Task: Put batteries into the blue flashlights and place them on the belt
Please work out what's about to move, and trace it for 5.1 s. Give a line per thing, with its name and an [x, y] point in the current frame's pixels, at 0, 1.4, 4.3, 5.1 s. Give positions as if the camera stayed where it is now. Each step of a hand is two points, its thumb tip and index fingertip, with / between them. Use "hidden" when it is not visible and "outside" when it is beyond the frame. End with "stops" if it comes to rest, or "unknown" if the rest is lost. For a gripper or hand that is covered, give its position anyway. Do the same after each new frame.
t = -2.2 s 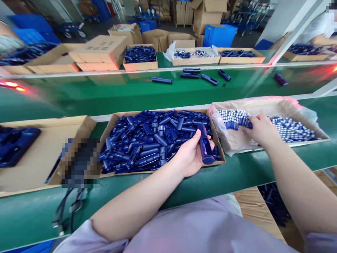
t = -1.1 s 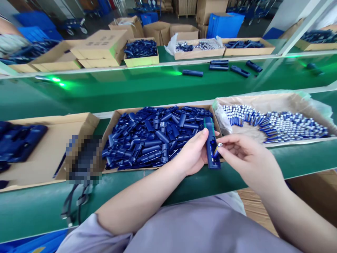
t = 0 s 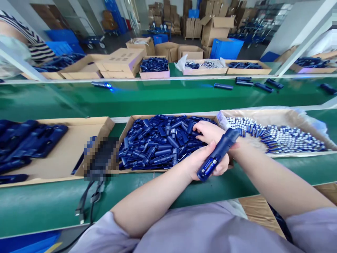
blue flashlight: [217, 154] [218, 141] [199, 90] [199, 90]
blue flashlight: hidden hidden [165, 111] [257, 192]
left hand: [215, 140]/[236, 160] [214, 135]/[223, 135] [150, 112]/[158, 108] [283, 183]/[269, 170]
right hand: [195, 136]/[192, 133] [220, 154]/[217, 147] unknown

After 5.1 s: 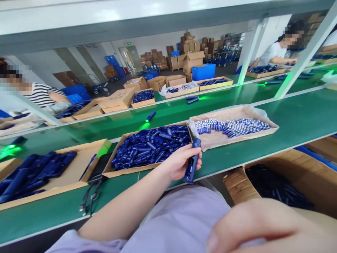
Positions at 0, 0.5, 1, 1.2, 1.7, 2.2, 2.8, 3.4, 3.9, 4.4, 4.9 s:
blue flashlight: [192, 161] [173, 151] [175, 145] [174, 145] stops
small blue and white battery: hidden hidden [208, 129] [175, 150] [172, 149] [169, 149] hidden hidden hidden hidden hidden
left hand: [203, 150]/[203, 147] [173, 141]/[180, 141] [174, 137]/[181, 136] [172, 138]/[179, 136] [170, 137]/[176, 135] [171, 137]/[178, 135] [171, 137]/[177, 136] [170, 137]/[177, 136] [171, 138]/[177, 136] stops

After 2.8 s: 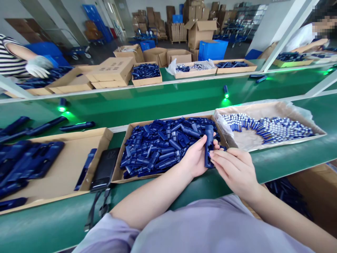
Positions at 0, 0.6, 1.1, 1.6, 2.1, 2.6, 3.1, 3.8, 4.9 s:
blue flashlight: [209, 146] [207, 146] [207, 146] [208, 146] [209, 148] [213, 147] [211, 147] [211, 148] [215, 151]
small blue and white battery: hidden hidden hidden hidden hidden [238, 142] [218, 151] hidden hidden
left hand: [207, 136]/[216, 135] [205, 136]/[215, 135] [206, 136]/[215, 135] [207, 135]/[215, 134] [208, 135]/[220, 136] [209, 135]/[215, 136] [209, 136]/[214, 136] [208, 136]/[220, 142] [211, 136]/[219, 142]
right hand: [216, 160]/[211, 155] [214, 161]/[209, 157] [211, 159]/[208, 157] [255, 126]/[255, 127] [249, 127]/[254, 126] [235, 144]/[237, 144] [224, 156]/[224, 160] [247, 127]/[251, 124] [219, 157]/[214, 149]

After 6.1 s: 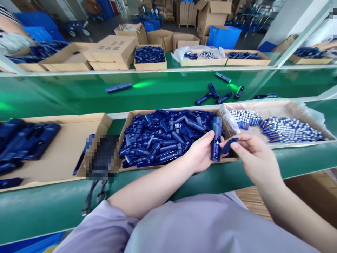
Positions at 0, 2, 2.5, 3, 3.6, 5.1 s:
blue flashlight: [216, 139] [160, 86] [303, 80] stops
blue flashlight: hidden [52, 111] [52, 111] [121, 122] [215, 137] [216, 136]
left hand: [215, 131]/[225, 137] [166, 100]/[169, 92] unknown

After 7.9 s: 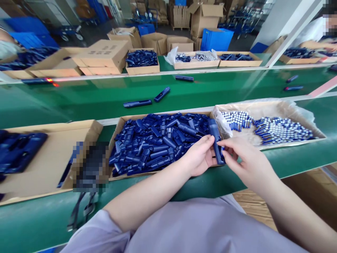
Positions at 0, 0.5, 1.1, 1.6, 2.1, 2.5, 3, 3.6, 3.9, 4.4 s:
blue flashlight: [216, 141] [215, 144] [208, 147] [214, 161] [204, 141] [209, 141] [209, 142] [230, 151] [177, 99] [185, 74]
small blue and white battery: [222, 150] [220, 148] [217, 151] [219, 165] [213, 150] hidden hidden hidden hidden hidden
blue battery cover: hidden hidden hidden hidden [239, 104] [217, 149] [214, 149] hidden hidden hidden
left hand: [216, 137]/[218, 141] [216, 137]/[219, 142] [215, 137]/[217, 141] [220, 145]/[236, 149] [212, 135]/[225, 134] [213, 137]/[220, 137] [213, 135]/[224, 142] [233, 146]/[230, 152] [171, 102]/[177, 97] [190, 133]/[193, 128]
right hand: [224, 151]/[217, 143] [223, 151]/[219, 143] [223, 157]/[215, 147] [222, 115]/[220, 114] [236, 99]/[234, 97] [222, 142]/[218, 140] [218, 143]/[217, 132] [241, 172]/[238, 164] unknown

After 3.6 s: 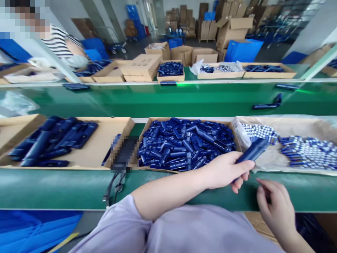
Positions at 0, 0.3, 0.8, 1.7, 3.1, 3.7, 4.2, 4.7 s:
blue flashlight: [250, 155] [200, 105] [214, 88] stops
blue flashlight: [206, 136] [206, 136] [212, 135] [233, 146] [228, 147] [226, 146] [224, 149] [229, 144]
left hand: [252, 156]/[248, 163] [193, 108]/[198, 103] [208, 138]/[211, 134] [228, 131]/[231, 141] [230, 141]/[236, 142] [229, 140]/[234, 141] [229, 139]/[232, 143] [230, 137]/[233, 140]

